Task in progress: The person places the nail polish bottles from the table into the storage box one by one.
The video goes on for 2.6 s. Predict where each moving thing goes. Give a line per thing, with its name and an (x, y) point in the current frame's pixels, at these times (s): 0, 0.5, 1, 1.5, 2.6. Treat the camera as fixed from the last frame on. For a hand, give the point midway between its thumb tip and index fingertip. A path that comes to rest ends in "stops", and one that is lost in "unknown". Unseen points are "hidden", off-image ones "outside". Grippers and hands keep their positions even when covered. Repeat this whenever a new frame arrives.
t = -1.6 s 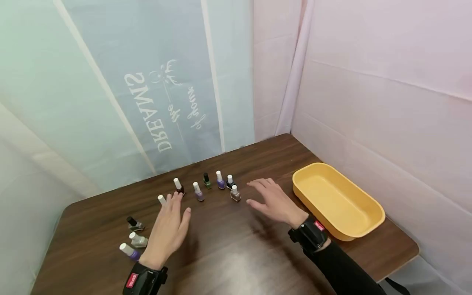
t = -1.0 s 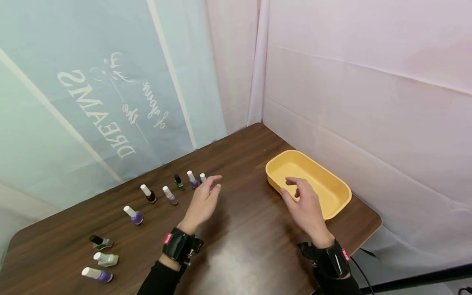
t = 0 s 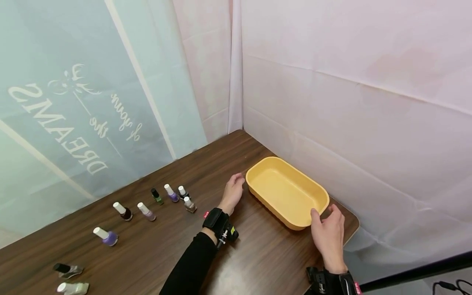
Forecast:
yellow plastic storage box: (287, 193) (287, 193) (286, 195) (281, 199) (247, 221)
left hand: (246, 177) (252, 176) (250, 179) (244, 185) (210, 213)
right hand: (330, 209) (323, 211) (324, 212) (322, 212) (296, 210)

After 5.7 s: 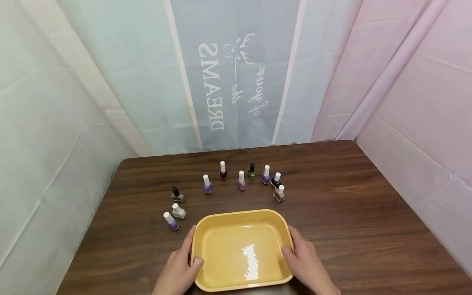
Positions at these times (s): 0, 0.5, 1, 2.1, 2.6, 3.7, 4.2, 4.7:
right hand: (287, 239) (298, 220) (295, 202) (285, 191) (285, 192) (286, 192) (287, 191) (289, 188)

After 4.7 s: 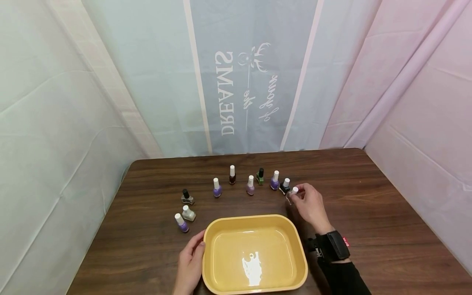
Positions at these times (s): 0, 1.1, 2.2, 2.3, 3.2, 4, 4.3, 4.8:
pale pink nail polish bottle with white cap: (292, 195) (290, 188) (260, 198) (257, 200) (230, 218) (219, 232) (217, 234) (215, 235)
right hand: (299, 194) (296, 188) (265, 199) (261, 201) (233, 218) (221, 233) stops

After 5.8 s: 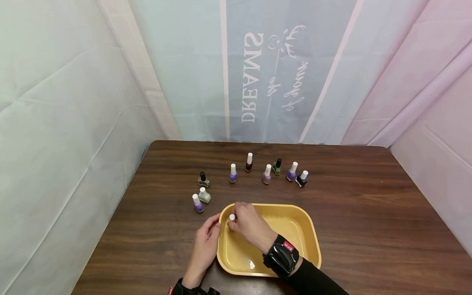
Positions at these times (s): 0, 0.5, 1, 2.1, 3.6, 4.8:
right hand: (235, 223) (235, 223) (236, 220) (305, 172) (309, 177) (308, 178)

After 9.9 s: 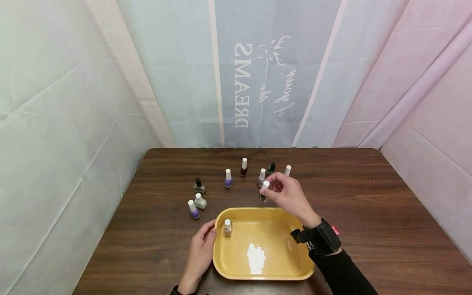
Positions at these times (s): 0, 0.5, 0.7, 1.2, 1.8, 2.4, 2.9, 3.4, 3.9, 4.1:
black nail polish bottle with white cap: (264, 191) (257, 199) (255, 201) (251, 208) (247, 215) (245, 220) (244, 224) stops
right hand: (268, 191) (261, 199) (259, 202) (254, 209) (251, 215) (248, 222) (246, 224) stops

